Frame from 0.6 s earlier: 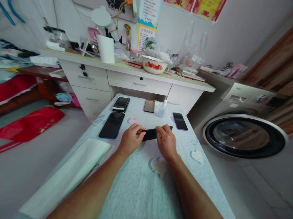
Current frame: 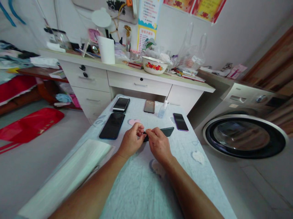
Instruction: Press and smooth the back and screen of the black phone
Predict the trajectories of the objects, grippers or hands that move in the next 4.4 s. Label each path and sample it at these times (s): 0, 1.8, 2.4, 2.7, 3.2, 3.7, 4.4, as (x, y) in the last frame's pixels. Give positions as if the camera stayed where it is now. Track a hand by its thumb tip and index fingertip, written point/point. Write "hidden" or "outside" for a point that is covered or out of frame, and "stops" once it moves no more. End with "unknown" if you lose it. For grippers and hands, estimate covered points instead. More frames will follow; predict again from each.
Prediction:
black smartphone: (159, 133) (158, 132) (163, 129) (164, 128) (158, 129) (153, 132) (156, 131)
left hand: (144, 135)/(144, 130) (144, 133)/(146, 131) (148, 135)/(149, 134) (149, 135)/(150, 134) (149, 134)/(150, 128) (149, 131)/(153, 123) (151, 130)/(154, 124)

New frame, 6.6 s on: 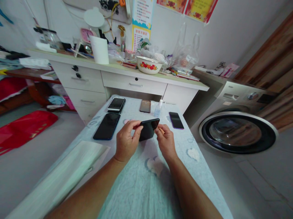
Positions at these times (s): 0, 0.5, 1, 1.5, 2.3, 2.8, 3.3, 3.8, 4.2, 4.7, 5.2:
left hand: (141, 127)/(142, 123) (143, 129)/(142, 126) (143, 140)/(142, 141) (144, 138)/(144, 138) (144, 136)/(143, 135) (143, 136)/(140, 134) (143, 136)/(140, 134) (143, 135)/(144, 133) (141, 134)/(142, 133) (138, 133)/(139, 131) (139, 134)/(137, 132)

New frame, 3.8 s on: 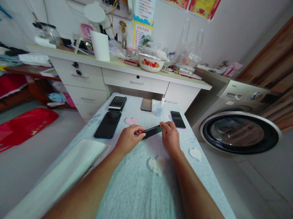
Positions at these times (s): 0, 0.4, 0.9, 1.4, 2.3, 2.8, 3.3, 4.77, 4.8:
left hand: (144, 134)/(146, 132) (142, 133)/(144, 132) (140, 132)/(141, 130) stops
right hand: (164, 127)/(159, 123) (168, 126)/(163, 123) (157, 130)/(151, 127) (143, 135)/(137, 131) (167, 124)/(164, 121) unknown

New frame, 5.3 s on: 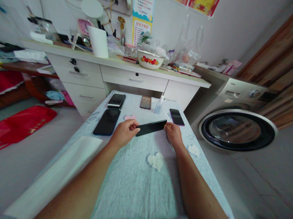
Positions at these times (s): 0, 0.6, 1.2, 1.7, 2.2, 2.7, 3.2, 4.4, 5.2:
black smartphone: (151, 128) (150, 127) (149, 126) (148, 124) (147, 124) (149, 126) (149, 126) (150, 123) (155, 121)
left hand: (139, 129)/(139, 129) (138, 128)/(139, 127) (137, 125)/(137, 124) (135, 125)/(136, 123) (134, 125)/(135, 122) (136, 126)/(137, 124) (136, 126)/(137, 123) (136, 123)/(137, 120) (141, 128)/(143, 126)
right hand: (166, 127)/(163, 128) (166, 124)/(164, 124) (165, 129)/(163, 132) (165, 127)/(161, 127) (164, 129)/(161, 131) (167, 122)/(165, 121) unknown

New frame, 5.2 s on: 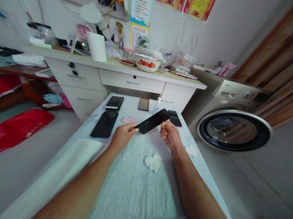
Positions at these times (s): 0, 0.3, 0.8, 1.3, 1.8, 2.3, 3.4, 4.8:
black smartphone: (152, 122) (153, 124) (154, 124) (150, 133) (146, 144) (147, 143) (149, 130) (150, 130)
left hand: (138, 129)/(140, 127) (139, 131)/(141, 129) (141, 132)/(143, 130) (142, 132)/(143, 128) (148, 137)/(152, 135) (150, 167)/(151, 140) (143, 142)/(147, 135) (139, 142)/(140, 138)

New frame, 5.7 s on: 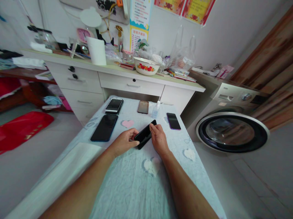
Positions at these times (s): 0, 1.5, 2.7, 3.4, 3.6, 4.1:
left hand: (139, 143)/(140, 138) (137, 149)/(138, 133) (136, 148)/(134, 135) (136, 149)/(135, 136) (136, 150)/(134, 136) (136, 149)/(134, 133)
right hand: (152, 130)/(147, 125) (157, 132)/(154, 133) (150, 136)/(146, 134) (137, 141)/(135, 138) (139, 139)/(136, 137) (136, 144)/(134, 144)

